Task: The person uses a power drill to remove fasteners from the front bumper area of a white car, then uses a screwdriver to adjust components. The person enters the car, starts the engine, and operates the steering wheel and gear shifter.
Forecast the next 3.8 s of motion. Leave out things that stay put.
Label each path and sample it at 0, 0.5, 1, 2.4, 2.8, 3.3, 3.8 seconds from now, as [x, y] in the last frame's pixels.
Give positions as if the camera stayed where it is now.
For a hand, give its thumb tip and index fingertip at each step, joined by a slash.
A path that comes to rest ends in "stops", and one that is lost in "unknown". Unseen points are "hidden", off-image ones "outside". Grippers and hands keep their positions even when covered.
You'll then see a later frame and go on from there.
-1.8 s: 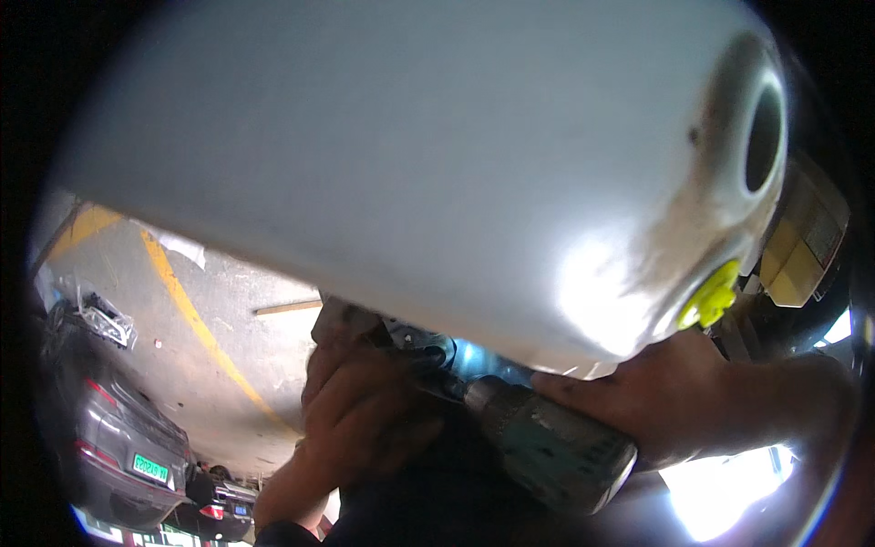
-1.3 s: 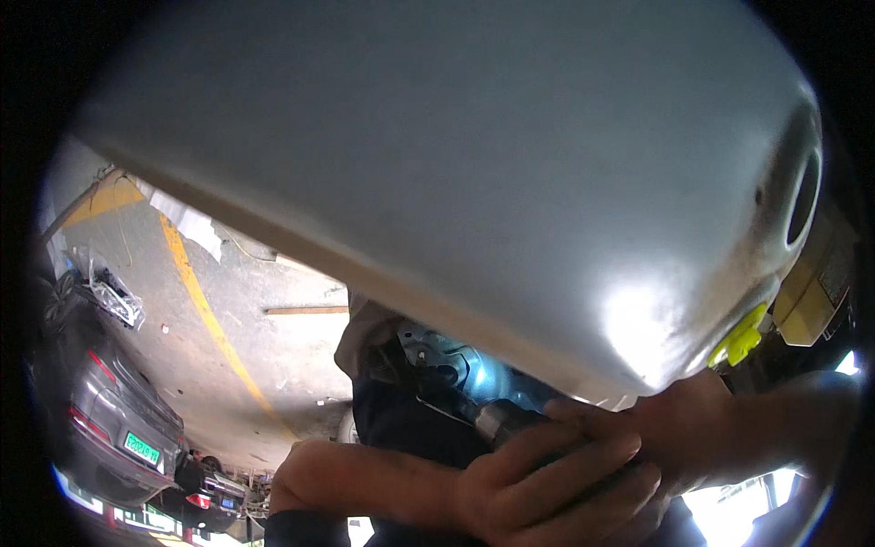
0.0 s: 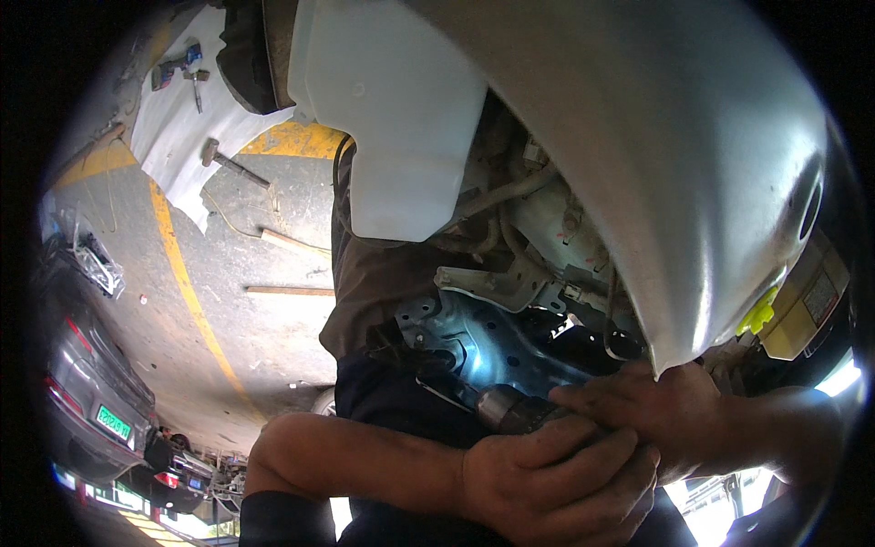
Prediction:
green cordless power drill: [528, 414] [519, 416] [515, 416] [519, 409] [517, 411] stops
left hand: [619, 494]/[646, 493] [614, 500]/[639, 498] [613, 498]/[639, 496] [621, 498]/[640, 487] [619, 489]/[630, 484] [612, 488]/[623, 486] [609, 486]/[618, 488]
right hand: [588, 469]/[552, 398] [576, 482]/[542, 403] [574, 483]/[538, 398] [597, 456]/[560, 412] [595, 455]/[558, 414] [581, 489]/[543, 401] [581, 486]/[550, 401]

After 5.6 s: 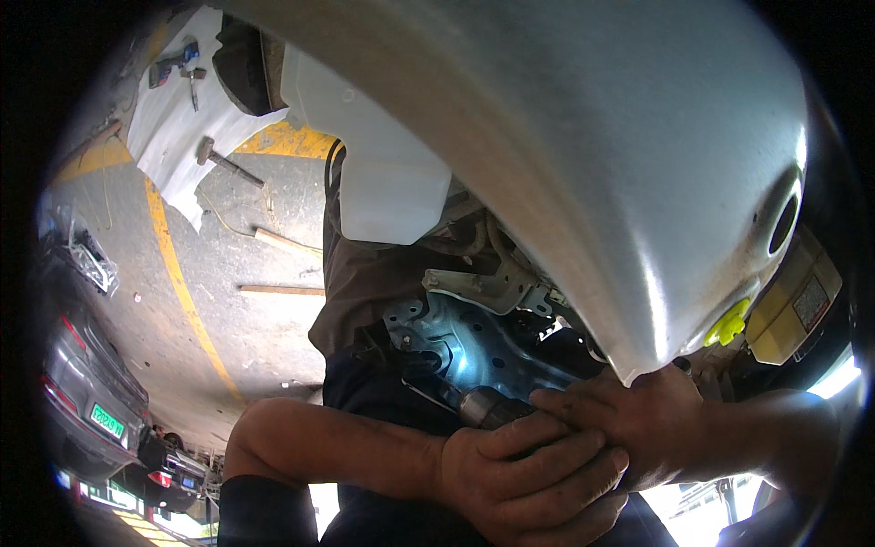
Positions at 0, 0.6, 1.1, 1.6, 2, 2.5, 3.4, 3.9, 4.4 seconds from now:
green cordless power drill: [509, 414] [508, 414] [575, 472] [555, 473] [554, 445] [546, 459] [540, 457] stops
silver car fender panel: [495, 353] [495, 353] [495, 353] [510, 366] [497, 353] stops
left hand: [600, 493]/[609, 494] [593, 506]/[608, 497] [524, 516]/[531, 509] [412, 382]/[402, 343] [410, 373]/[397, 354] [419, 368]/[402, 353] [412, 368]/[395, 353] stops
right hand: [574, 479]/[537, 398] [569, 477]/[534, 401] [592, 478]/[570, 417] [588, 496]/[552, 412] [577, 481]/[539, 391] [578, 498]/[539, 393] [575, 491]/[527, 388] [565, 494]/[525, 392] [575, 497]/[531, 393]

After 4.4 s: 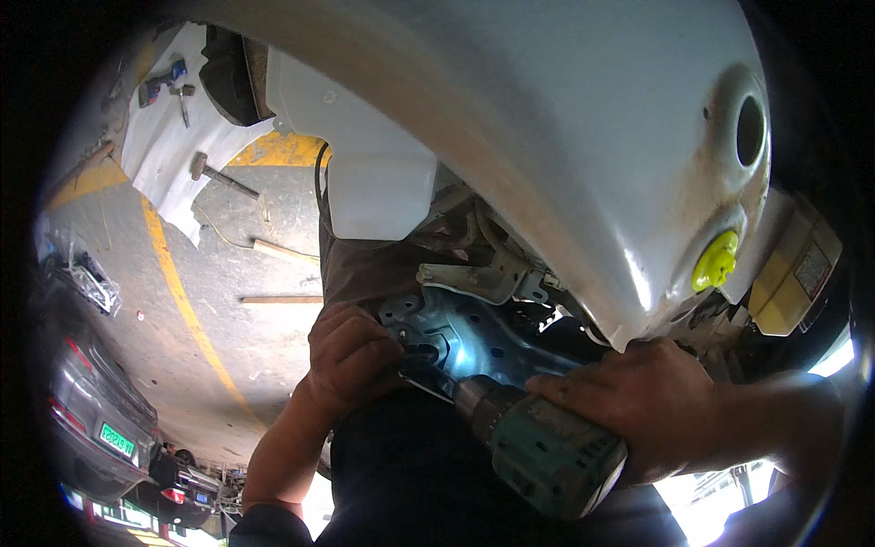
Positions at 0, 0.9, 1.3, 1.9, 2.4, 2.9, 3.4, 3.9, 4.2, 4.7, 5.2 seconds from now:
green cordless power drill: [544, 449] [570, 459] [579, 464] [543, 454] [571, 502] [538, 518] [516, 512] outside [579, 483] [572, 424] [562, 427]
silver car fender panel: [499, 347] [497, 347] [539, 359] [534, 374] [576, 380] [596, 351] [620, 337] [635, 368] [511, 346] [489, 336] [498, 340]
left hand: [414, 369]/[395, 349] [413, 362]/[390, 345] [395, 377]/[378, 344] [384, 379]/[371, 347] [390, 365]/[388, 336] [403, 306]/[391, 261] [421, 287]/[401, 236] [435, 311]/[405, 259] [437, 336]/[407, 293] [417, 348]/[387, 328] [402, 341]/[378, 338]
right hand: [586, 484]/[534, 380] [584, 495]/[556, 392] [523, 541]/[515, 457] [499, 532]/[525, 445] outside/[551, 488] [486, 525]/[520, 498] [480, 512]/[506, 499] outside/[565, 532] [567, 499]/[584, 470] [580, 485]/[550, 386] [579, 473]/[546, 374]

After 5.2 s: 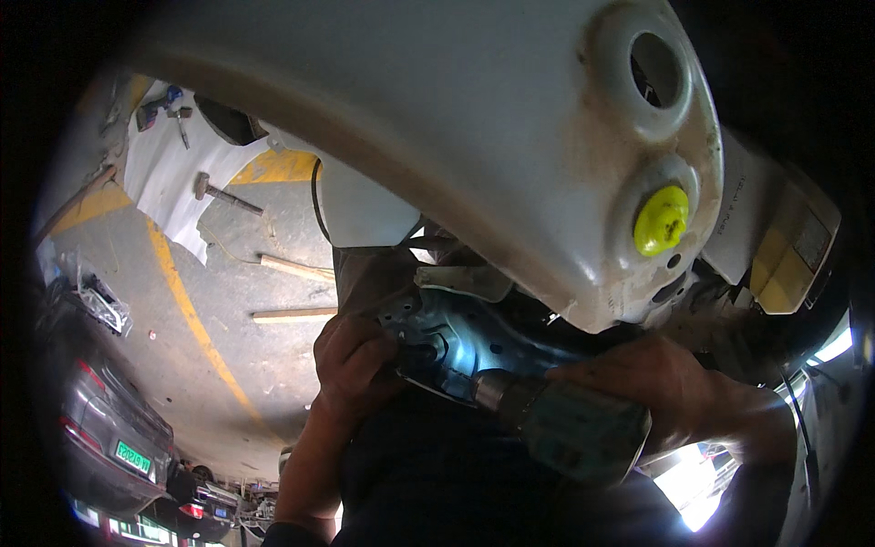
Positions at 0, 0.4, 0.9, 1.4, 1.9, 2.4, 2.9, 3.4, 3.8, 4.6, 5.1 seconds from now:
green cordless power drill: [571, 427] [555, 429] [559, 449] [558, 443] [540, 441] [542, 421] [519, 401] [516, 402] [514, 403] [514, 400] [512, 393]
left hand: [412, 351]/[387, 350] [406, 358]/[387, 352] [431, 412]/[372, 356] outside [532, 518]/[513, 536] [603, 483]/[603, 486] [627, 459]/[636, 447] [618, 465]/[629, 452] [619, 466]/[632, 452] [601, 465]/[616, 464] [607, 450]/[622, 451]
right hand: [592, 472]/[552, 376] [592, 479]/[536, 378] [602, 457]/[545, 385] [600, 475]/[545, 377] [584, 475]/[538, 374] [597, 475]/[540, 374] [631, 456]/[559, 384] [608, 459]/[541, 378] [603, 455]/[540, 377] [618, 459]/[536, 377] [616, 463]/[544, 384]

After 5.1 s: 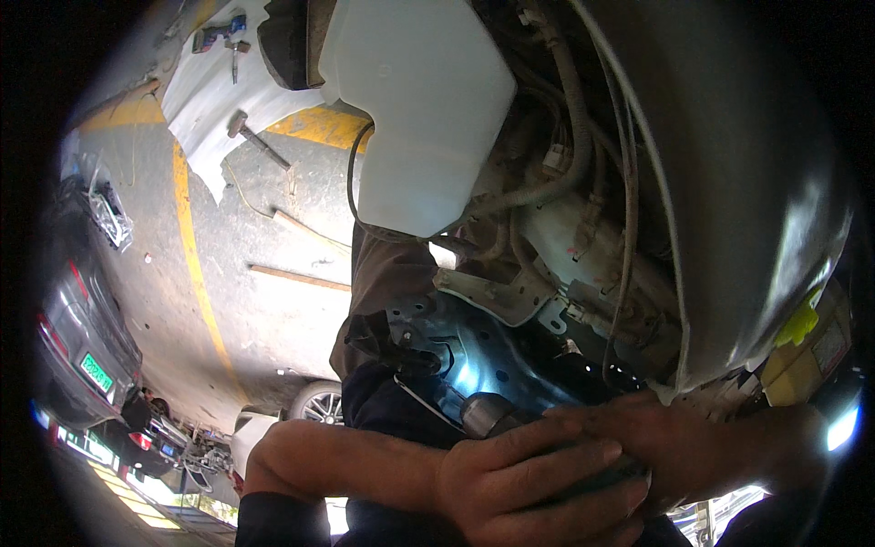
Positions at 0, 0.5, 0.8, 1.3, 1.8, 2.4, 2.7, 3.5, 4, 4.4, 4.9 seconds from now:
green cordless power drill: [511, 428] [513, 424] [516, 425] [524, 427] [524, 428] [529, 429] [526, 427] [524, 426] [513, 415] [510, 411] [509, 407]
left hand: [596, 510]/[617, 516] [592, 510]/[615, 520] [592, 510]/[613, 525] [570, 510]/[594, 529] [554, 519]/[585, 532] [562, 520]/[591, 535] [564, 514]/[586, 531] [539, 533]/[564, 540] [557, 526]/[585, 523] [563, 520]/[591, 518] [576, 516]/[599, 510]
right hand: [593, 521]/[544, 426] [585, 520]/[540, 430] [580, 522]/[540, 411] [565, 526]/[537, 408] [562, 528]/[535, 406] [564, 529]/[532, 402] [564, 525]/[529, 403] [563, 521]/[529, 399] [586, 515]/[547, 391] [579, 513]/[544, 392] [580, 494]/[559, 390]

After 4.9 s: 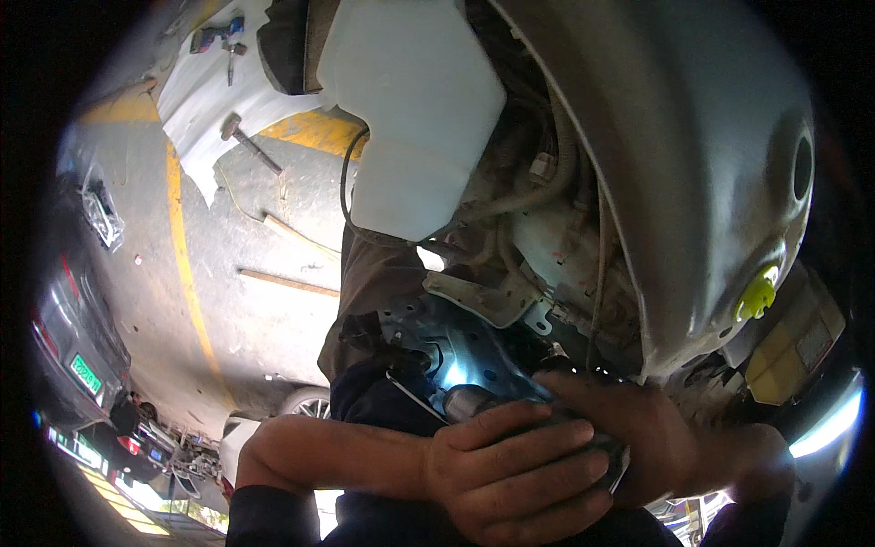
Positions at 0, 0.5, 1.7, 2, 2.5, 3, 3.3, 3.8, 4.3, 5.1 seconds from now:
green cordless power drill: [498, 408] [498, 410] [496, 411] [495, 415] [494, 410] [494, 406] [492, 404] [480, 397] [479, 401] [562, 496]
left hand: [565, 511]/[587, 503] [557, 520]/[585, 514] [578, 520]/[599, 508] [561, 526]/[587, 514] [557, 524]/[582, 513] [552, 516]/[575, 507] [554, 514]/[577, 506] [583, 501]/[605, 478] [592, 490]/[605, 474] outside
right hand: [568, 492]/[546, 391] [578, 502]/[546, 398] [568, 508]/[530, 432] [573, 518]/[532, 413] [569, 511]/[524, 408] [561, 513]/[519, 392] [565, 511]/[526, 393] [567, 505]/[539, 430] [560, 478]/[561, 386] [570, 505]/[553, 416]

